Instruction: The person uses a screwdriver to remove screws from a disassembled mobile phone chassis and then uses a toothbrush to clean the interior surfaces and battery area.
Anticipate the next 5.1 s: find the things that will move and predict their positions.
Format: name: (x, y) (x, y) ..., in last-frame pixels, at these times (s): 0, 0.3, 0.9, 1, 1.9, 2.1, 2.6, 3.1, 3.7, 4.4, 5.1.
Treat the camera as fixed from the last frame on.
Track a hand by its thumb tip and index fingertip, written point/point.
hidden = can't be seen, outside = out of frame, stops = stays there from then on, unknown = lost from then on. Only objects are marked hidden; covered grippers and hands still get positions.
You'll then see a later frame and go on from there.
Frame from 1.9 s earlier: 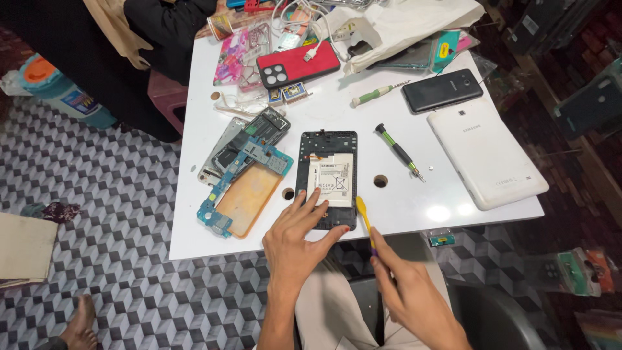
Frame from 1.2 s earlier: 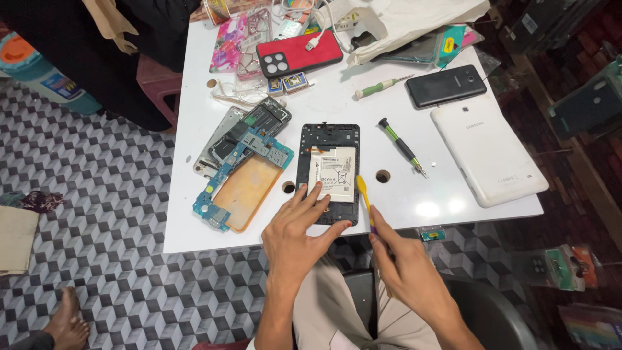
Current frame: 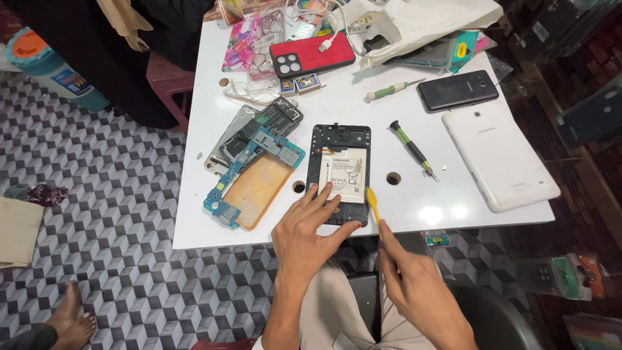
black opened tablet chassis with white battery: (338, 174) (339, 173) (340, 173) (340, 173) (338, 175) (338, 175) (334, 175) (341, 186) stops
yellow and purple toothbrush: (382, 238) (380, 226) (379, 230) (378, 228) (381, 240) (416, 253) (411, 247) (390, 225) (383, 226) (380, 229) (421, 213)
left hand: (359, 224)/(337, 197) (359, 223)/(338, 197) (359, 223)/(338, 197) (359, 223)/(338, 197) (359, 225)/(338, 198) (357, 223)/(337, 198) (357, 221)/(330, 202) (344, 239)/(335, 185) (351, 248)/(342, 198) (358, 257)/(341, 199) (352, 247)/(333, 197)
right hand: (379, 256)/(378, 213) (379, 240)/(380, 204) (377, 244)/(377, 206) (377, 242)/(378, 205) (384, 259)/(379, 220) (420, 264)/(414, 231) (405, 258)/(416, 227) (386, 234)/(392, 202) (380, 231)/(386, 201) (379, 238)/(383, 202) (423, 223)/(424, 191)

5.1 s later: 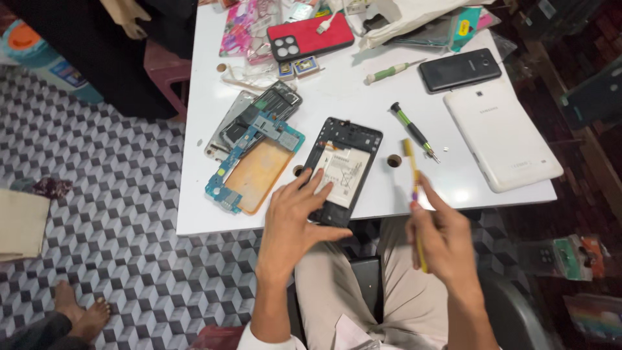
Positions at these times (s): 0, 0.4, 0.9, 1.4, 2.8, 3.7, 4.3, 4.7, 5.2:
black opened tablet chassis with white battery: (340, 172) (331, 157) (341, 167) (345, 142) (352, 179) stops
yellow and purple toothbrush: (416, 199) (429, 214) (413, 213) (386, 235) (426, 229) (435, 199) (392, 215) (430, 202) (439, 210)
left hand: (347, 233)/(329, 184) (325, 213)/(313, 172) (335, 228)/(323, 189) (317, 196)/(319, 162) (328, 230)/(336, 206) (326, 231)/(333, 190) (323, 239)/(331, 179) (323, 238)/(327, 180) (324, 240)/(332, 187)
right hand: (417, 209)/(419, 178) (428, 218)/(431, 189) (412, 216)/(417, 188) (382, 247)/(377, 219) (429, 234)/(427, 218) (442, 208)/(427, 194) (403, 223)/(388, 213) (438, 211)/(424, 198) (446, 219)/(432, 202)

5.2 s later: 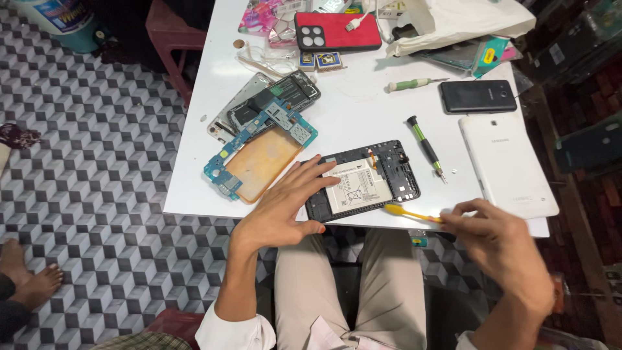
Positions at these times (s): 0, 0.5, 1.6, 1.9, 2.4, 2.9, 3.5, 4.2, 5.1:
yellow and purple toothbrush: (442, 221) (439, 217) (433, 225) (492, 234) (466, 207) (404, 225) (417, 229) (418, 235) (428, 232)
right hand: (448, 231)/(436, 212) (444, 227)/(435, 209) (426, 232)/(424, 228) (450, 219)/(456, 244) (460, 205)/(442, 212) (404, 231)/(399, 216) (412, 238)/(412, 221) (420, 243)/(419, 224) (420, 238)/(422, 222)

